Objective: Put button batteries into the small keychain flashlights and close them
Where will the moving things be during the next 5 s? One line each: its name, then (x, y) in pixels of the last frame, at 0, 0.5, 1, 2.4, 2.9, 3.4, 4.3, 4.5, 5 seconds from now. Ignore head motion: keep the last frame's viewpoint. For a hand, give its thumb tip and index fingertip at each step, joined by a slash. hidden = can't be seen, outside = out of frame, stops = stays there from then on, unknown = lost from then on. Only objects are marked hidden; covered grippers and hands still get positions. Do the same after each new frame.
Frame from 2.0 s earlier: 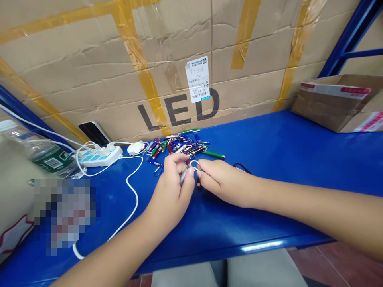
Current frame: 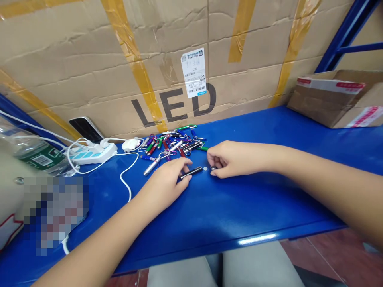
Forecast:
black flashlight body: (191, 173) (190, 164) (182, 170) (183, 171) (179, 170) (180, 173) (184, 172) stops
small button battery: (205, 168) (205, 168) (205, 170) (189, 168) (188, 167) (189, 169) hidden hidden hidden
small button battery: (221, 171) (221, 171) (221, 171) (221, 171) (222, 173) (199, 173) (190, 169) stops
small metal flashlight end cap: hidden hidden hidden (212, 164) (212, 164) (212, 164) (212, 164) (212, 164) (203, 163)
left hand: (188, 176)/(193, 167) (187, 167)/(192, 161) (188, 170)/(195, 171) (189, 172)/(197, 170) (188, 171)/(197, 169) (188, 174)/(198, 173) (192, 176)/(201, 170) stops
right hand: (214, 173)/(216, 170) (217, 165)/(216, 164) (206, 170)/(203, 167) (195, 157)/(197, 156) (222, 172)/(225, 173) (204, 176)/(205, 173) (198, 156)/(199, 153) (213, 160)/(213, 158) (203, 168)/(202, 163)

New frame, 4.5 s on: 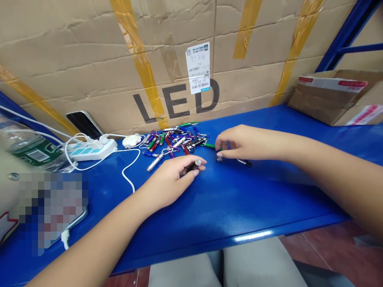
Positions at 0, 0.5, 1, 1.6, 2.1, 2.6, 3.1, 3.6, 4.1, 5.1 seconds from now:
black flashlight body: (192, 167) (192, 167) (193, 168) (193, 169) (194, 169) (192, 170) (192, 171) (198, 173) (200, 174) (192, 165)
small metal flashlight end cap: (220, 159) (209, 158) (202, 164) (203, 161) (206, 157) (206, 161) (205, 164) (205, 171) (205, 173) (204, 162)
left hand: (198, 171)/(206, 164) (199, 171)/(207, 166) (200, 172)/(204, 176) (201, 173)/(204, 176) (201, 175)/(209, 172) (201, 175)/(207, 176) (200, 175)/(207, 177) (200, 177)/(211, 176) (200, 175)/(203, 180) (200, 168)/(204, 161)
right hand: (218, 156)/(219, 154) (210, 164)/(208, 159) (202, 169)/(205, 164) (203, 168)/(195, 165) (204, 162)/(202, 162) (203, 167)/(196, 165) (208, 165)/(197, 172) (215, 169)/(184, 158) (213, 172)/(183, 156) (204, 161)/(213, 168)

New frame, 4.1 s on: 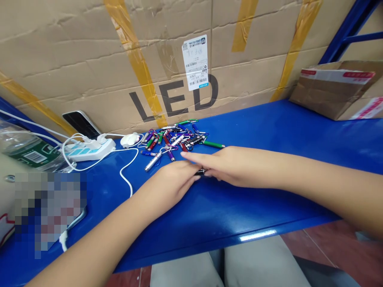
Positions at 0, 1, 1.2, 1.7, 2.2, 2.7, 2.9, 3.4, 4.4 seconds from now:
black flashlight body: (198, 173) (189, 164) (193, 163) (184, 158) (183, 165) (183, 169) (181, 164) (182, 163) (186, 171)
small metal flashlight end cap: (203, 171) (202, 160) (201, 160) (194, 153) (190, 160) (190, 164) (187, 159) (188, 157) (192, 164)
black carabiner clip: hidden hidden hidden (243, 159) (206, 168) (206, 166) (202, 166) (200, 165) (197, 156)
left hand: (197, 174)/(202, 178) (197, 167)/(202, 160) (194, 167)/(201, 158) (192, 160)/(195, 150) (194, 163)/(192, 161) (202, 166)/(196, 174) (198, 160)/(196, 169) (200, 159)/(195, 169) (207, 177)/(195, 177)
right hand: (211, 170)/(180, 155) (202, 159)/(211, 167) (197, 157)/(206, 167) (233, 146)/(251, 149) (210, 176)/(218, 173) (202, 177)/(211, 176) (202, 171)/(207, 171) (204, 166)/(206, 163) (199, 166)/(208, 167)

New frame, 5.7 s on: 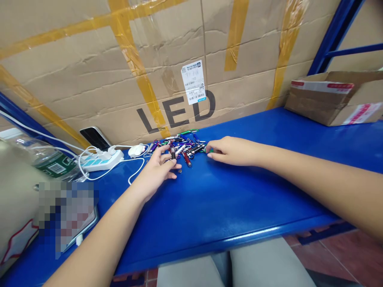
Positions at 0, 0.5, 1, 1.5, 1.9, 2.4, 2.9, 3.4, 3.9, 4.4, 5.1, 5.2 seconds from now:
purple keychain flashlight: hidden hidden hidden hidden hidden hidden hidden (161, 153) (174, 159) (175, 159) (177, 158) (178, 157)
left hand: (176, 159)/(171, 145) (165, 153)/(168, 146) (163, 163)/(165, 161) (158, 153)/(159, 148) (154, 154)/(155, 149) (158, 154)/(158, 150) (159, 155)/(158, 155) (166, 153)/(167, 149) (180, 160)/(183, 156) (178, 161)/(183, 157) (182, 160)/(185, 157) (183, 160)/(186, 161)
right hand: (209, 156)/(208, 156) (208, 155)/(208, 158) (215, 150)/(216, 150) (213, 146)/(211, 144) (210, 143)/(209, 141) (212, 140)/(209, 143) (212, 140)/(208, 142) (198, 143)/(196, 142) (185, 164)/(184, 163) (184, 158)/(187, 162) (186, 158)/(187, 153) (185, 156)/(187, 153)

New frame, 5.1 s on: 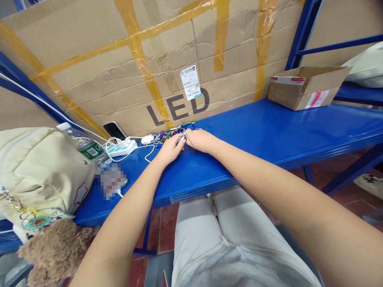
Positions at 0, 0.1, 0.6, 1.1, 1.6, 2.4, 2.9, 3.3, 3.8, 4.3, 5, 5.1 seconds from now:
purple keychain flashlight: (181, 140) (181, 139) (180, 141) (178, 143) (178, 145) (184, 149) (182, 148) (171, 143) (175, 144) (181, 150) stops
left hand: (184, 140)/(187, 139) (185, 140)/(187, 141) (184, 141)/(186, 137) (183, 143)/(185, 141) (182, 145)/(185, 144) (183, 149)/(190, 150) (181, 148)/(189, 147) (172, 145)/(173, 146) (180, 145)/(181, 145) (186, 150)/(190, 151) (189, 153)/(191, 150) (188, 153)/(191, 150)
right hand: (187, 139)/(188, 137) (187, 138)/(188, 137) (200, 128)/(201, 131) (206, 132)/(207, 130) (196, 149)/(197, 148) (196, 151)/(196, 150) (199, 152)/(197, 151) (200, 147)/(198, 149) (199, 149)/(199, 150) (198, 150)/(198, 150) (195, 149)/(193, 150) (192, 152)/(192, 152)

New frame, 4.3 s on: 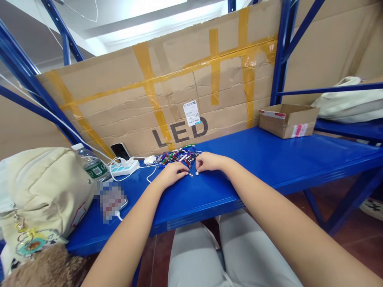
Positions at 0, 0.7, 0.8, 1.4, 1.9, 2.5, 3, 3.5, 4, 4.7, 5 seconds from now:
left hand: (187, 172)/(190, 173) (189, 175)/(192, 172) (189, 175)/(191, 172) (190, 175)/(192, 171) (191, 177)/(191, 176) (181, 167)/(178, 161) (178, 158)/(180, 154) (182, 160)/(183, 155) (185, 161)/(186, 162) (185, 159)/(187, 156) (186, 160)/(189, 158)
right hand: (198, 172)/(198, 172) (195, 172)/(193, 172) (192, 174)/(193, 174) (193, 176)/(193, 174) (194, 178)/(195, 176) (189, 167)/(194, 170) (187, 161)/(187, 158) (189, 156)/(192, 163) (188, 162)/(189, 163) (188, 160)/(189, 160) (188, 159)/(190, 162)

